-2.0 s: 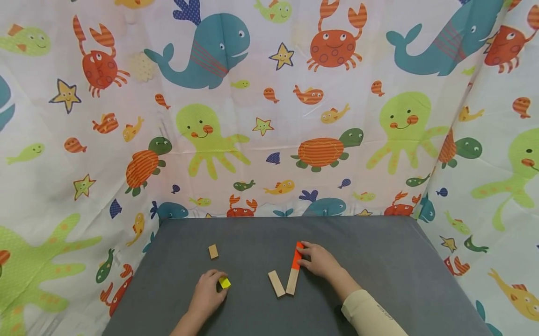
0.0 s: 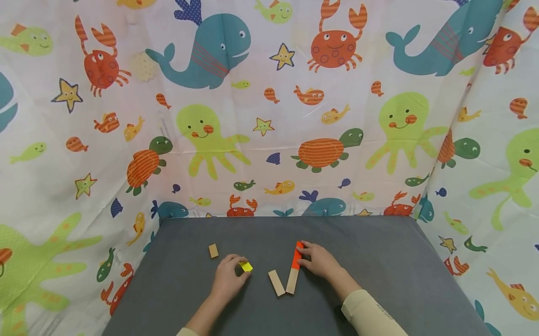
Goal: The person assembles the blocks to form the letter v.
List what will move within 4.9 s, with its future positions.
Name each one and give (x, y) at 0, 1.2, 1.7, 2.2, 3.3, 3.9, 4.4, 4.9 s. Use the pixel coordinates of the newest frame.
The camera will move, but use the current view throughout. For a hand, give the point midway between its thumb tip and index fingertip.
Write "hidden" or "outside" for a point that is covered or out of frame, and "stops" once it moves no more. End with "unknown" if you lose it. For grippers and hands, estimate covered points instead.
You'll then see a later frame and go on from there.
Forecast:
yellow block: (246, 267) (265, 264) stops
left hand: (252, 266) (270, 264) (273, 263) (273, 264) (269, 260) (250, 256) (238, 249) (222, 245)

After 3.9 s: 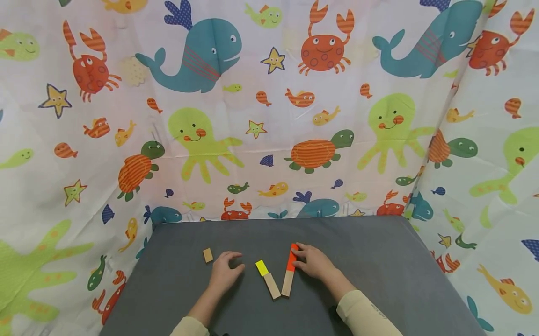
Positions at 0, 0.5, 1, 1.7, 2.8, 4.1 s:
short plain wooden block: (208, 255) (208, 255) (208, 255) (207, 255) (213, 257) (240, 248)
left hand: (245, 258) (233, 252) (216, 249) (209, 251) (219, 254) (245, 246)

